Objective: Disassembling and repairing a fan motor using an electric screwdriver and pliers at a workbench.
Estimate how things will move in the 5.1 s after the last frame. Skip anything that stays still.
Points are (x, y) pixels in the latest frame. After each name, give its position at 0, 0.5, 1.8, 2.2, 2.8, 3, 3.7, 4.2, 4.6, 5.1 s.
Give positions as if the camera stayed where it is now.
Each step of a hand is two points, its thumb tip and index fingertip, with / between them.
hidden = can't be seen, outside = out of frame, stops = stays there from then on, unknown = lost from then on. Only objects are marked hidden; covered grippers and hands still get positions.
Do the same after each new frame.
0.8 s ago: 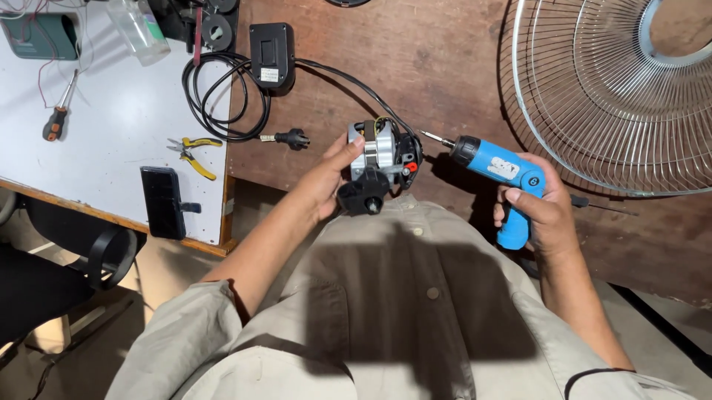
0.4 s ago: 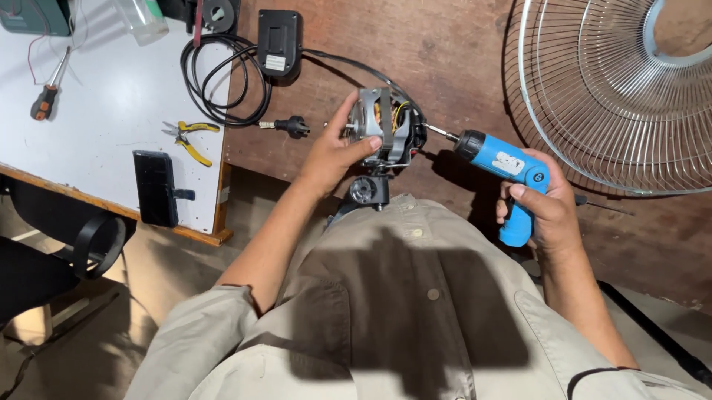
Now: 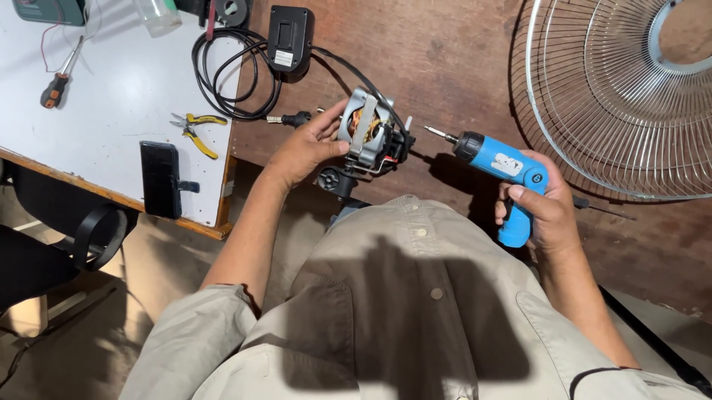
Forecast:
blue electric screwdriver: (506, 164) (491, 158) (457, 155) stops
left hand: (352, 151)/(344, 97) (354, 136)/(347, 103) (355, 124)/(359, 113) stops
right hand: (509, 190)/(518, 153) (494, 183)/(503, 146) (460, 180)/(468, 142) stops

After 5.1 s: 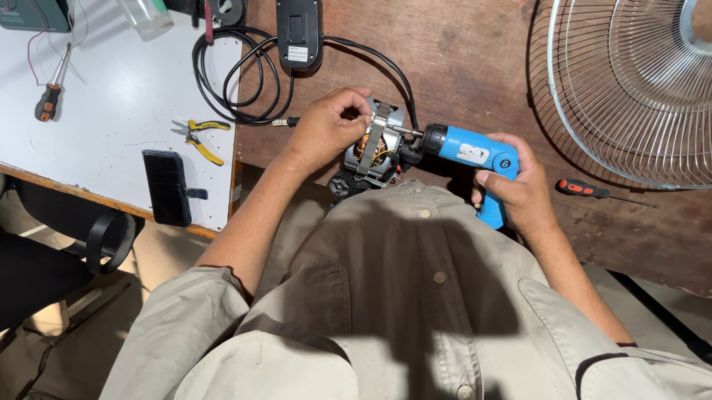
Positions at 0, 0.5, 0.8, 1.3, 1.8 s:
blue electric screwdriver: (474, 151) (478, 153) (491, 154) (504, 154) (510, 159)
left hand: (366, 124)/(370, 113) (365, 121)/(363, 115) (350, 110)/(349, 102) (386, 121)/(381, 125) (386, 44)/(392, 54)
right hand: (475, 177)/(487, 136) (481, 180)/(493, 138) (492, 181)/(505, 141) (506, 182)/(519, 140) (512, 185)/(525, 147)

